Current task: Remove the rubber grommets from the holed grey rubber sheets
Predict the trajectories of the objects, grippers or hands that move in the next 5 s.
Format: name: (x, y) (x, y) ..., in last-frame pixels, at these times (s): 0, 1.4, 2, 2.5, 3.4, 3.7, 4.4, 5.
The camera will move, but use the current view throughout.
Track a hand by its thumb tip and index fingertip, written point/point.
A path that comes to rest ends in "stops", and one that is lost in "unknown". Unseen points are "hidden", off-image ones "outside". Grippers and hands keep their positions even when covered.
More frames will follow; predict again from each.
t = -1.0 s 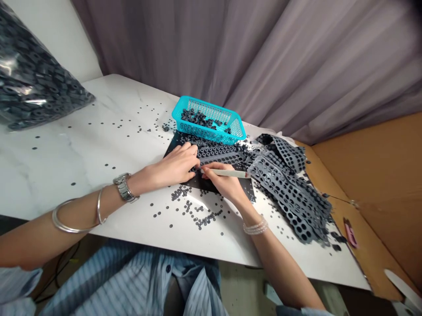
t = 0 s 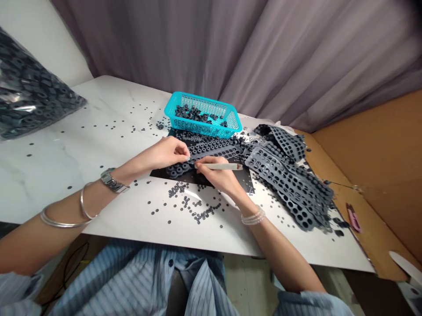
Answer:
white pen-shaped tool: (221, 166) (205, 176) (209, 175) (263, 161) (215, 160) (209, 158) (218, 155) (219, 155)
left hand: (189, 158)/(189, 161) (180, 169)/(187, 168) (179, 168)/(186, 168) (180, 157)/(185, 159) (184, 162)/(187, 165) (183, 161)/(185, 165) (185, 142)/(184, 140) (181, 137)/(185, 137)
right hand: (200, 164)/(196, 169) (200, 171)/(205, 170) (209, 171)/(209, 171) (262, 149)/(269, 156) (195, 158)/(194, 165) (194, 158)/(193, 166) (197, 154)/(197, 160) (198, 152)/(198, 159)

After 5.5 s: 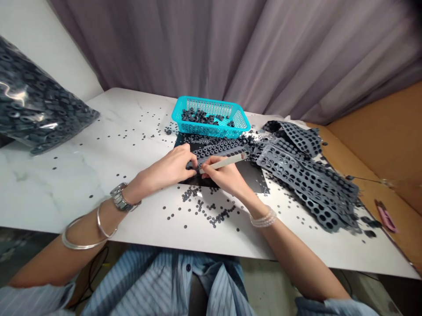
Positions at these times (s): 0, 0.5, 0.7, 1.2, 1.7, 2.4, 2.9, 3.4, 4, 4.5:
white pen-shaped tool: (225, 162) (222, 164) (219, 165) (233, 157) (230, 158) (222, 163) (217, 165) (227, 159) (221, 165) (233, 161)
handful of black rubber grommets: (190, 164) (191, 156) (192, 153) (193, 145) (197, 143) hidden hidden (180, 145) (184, 146) (179, 153)
left hand: (194, 170)/(196, 169) (196, 171)/(195, 177) (194, 168)/(194, 172) (191, 147)/(195, 139) (192, 142)/(195, 142) (195, 151)/(200, 152) (190, 167)/(194, 171) (190, 140)/(186, 140) (191, 140)/(190, 139) (196, 142)/(185, 145)
right hand: (205, 166)/(205, 174) (204, 168)/(204, 175) (204, 167)/(203, 176) (210, 157)/(210, 163) (208, 159)/(207, 165) (201, 162)/(201, 170) (199, 164)/(199, 172) (205, 154)/(204, 162) (200, 158)/(202, 165) (212, 147)/(207, 151)

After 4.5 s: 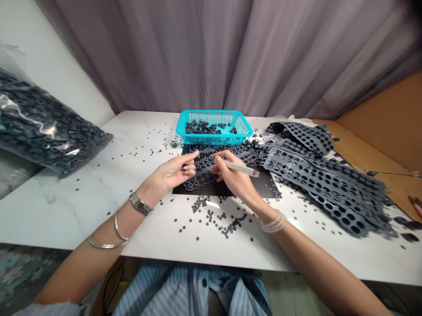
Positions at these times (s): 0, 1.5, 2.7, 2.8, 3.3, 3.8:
white pen-shaped tool: (238, 168) (330, 138) (226, 176) (225, 176) (222, 174) (230, 168)
left hand: (200, 153)/(190, 157) (209, 100)/(207, 102) (195, 184)/(197, 186) (194, 183)/(195, 186) (191, 169)/(191, 170) (190, 161)/(192, 157)
right hand: (216, 157)/(212, 160) (327, 114)/(290, 126) (201, 177)/(205, 185) (201, 177)/(204, 185) (201, 176)/(204, 187) (206, 167)/(209, 176)

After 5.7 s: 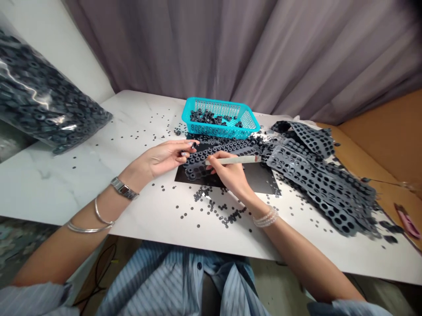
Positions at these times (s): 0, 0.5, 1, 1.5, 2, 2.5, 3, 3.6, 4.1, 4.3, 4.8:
white pen-shaped tool: (234, 160) (230, 163) (224, 167) (220, 173) (235, 162) (233, 161) (224, 164) (218, 168) (232, 160) (234, 158) (238, 155)
handful of black rubber grommets: hidden (183, 153) (190, 171) (187, 160) (185, 149) (190, 153) (188, 160) (186, 168) (175, 152) (178, 151) (204, 108)
right hand: (209, 156)/(209, 165) (205, 164)/(206, 173) (202, 168)/(202, 178) (200, 170)/(203, 179) (207, 159)/(207, 167) (207, 160)/(207, 168) (201, 163)/(201, 172) (198, 167)/(198, 175) (204, 155)/(204, 164) (209, 153)/(209, 161) (216, 150)/(215, 159)

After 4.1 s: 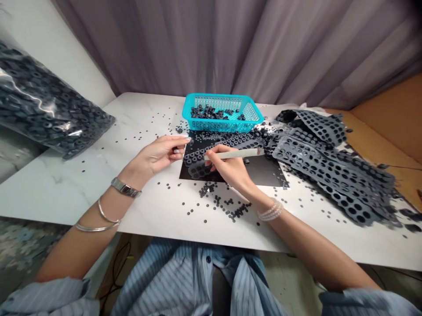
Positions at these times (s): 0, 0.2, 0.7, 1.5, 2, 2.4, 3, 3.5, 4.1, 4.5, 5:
white pen-shaped tool: (235, 154) (237, 152) (241, 149) (258, 142) (292, 135) (269, 141) (264, 141) (257, 142) (270, 137) (267, 138) (261, 140)
holed grey rubber sheet: (222, 149) (222, 149) (222, 149) (224, 152) (197, 162) (198, 162) (198, 163) (199, 163) stops
handful of black rubber grommets: (177, 150) (180, 149) (204, 103) hidden hidden hidden hidden hidden hidden hidden hidden
left hand: (192, 141)/(184, 143) (191, 139)/(190, 141) (214, 87)/(211, 93) (197, 173)/(196, 173) (147, 166)/(155, 169) unknown
right hand: (206, 151)/(207, 160) (211, 148)/(212, 157) (218, 145)/(217, 154) (241, 142)/(242, 149) (278, 130)/(277, 138) (249, 137)/(250, 145) (244, 143)/(243, 149) (243, 145)/(241, 151) (251, 136)/(249, 142) (246, 138)/(245, 142) (242, 140)/(241, 146)

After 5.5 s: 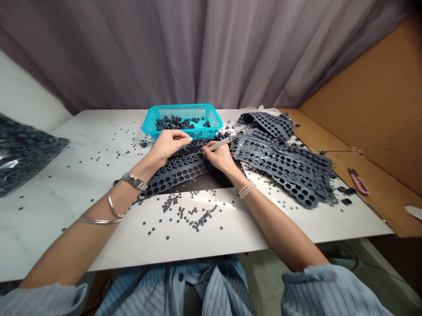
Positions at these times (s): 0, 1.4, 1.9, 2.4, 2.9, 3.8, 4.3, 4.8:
handful of black rubber grommets: hidden (181, 152) (194, 155) (187, 154) (179, 152) hidden hidden (175, 149)
left hand: (193, 142)/(191, 143) (181, 147)/(185, 140) (197, 155)/(199, 155) (196, 156)/(196, 159) (182, 147)/(184, 144) (197, 153)/(197, 153) (196, 156)/(197, 158) (177, 145)/(178, 140)

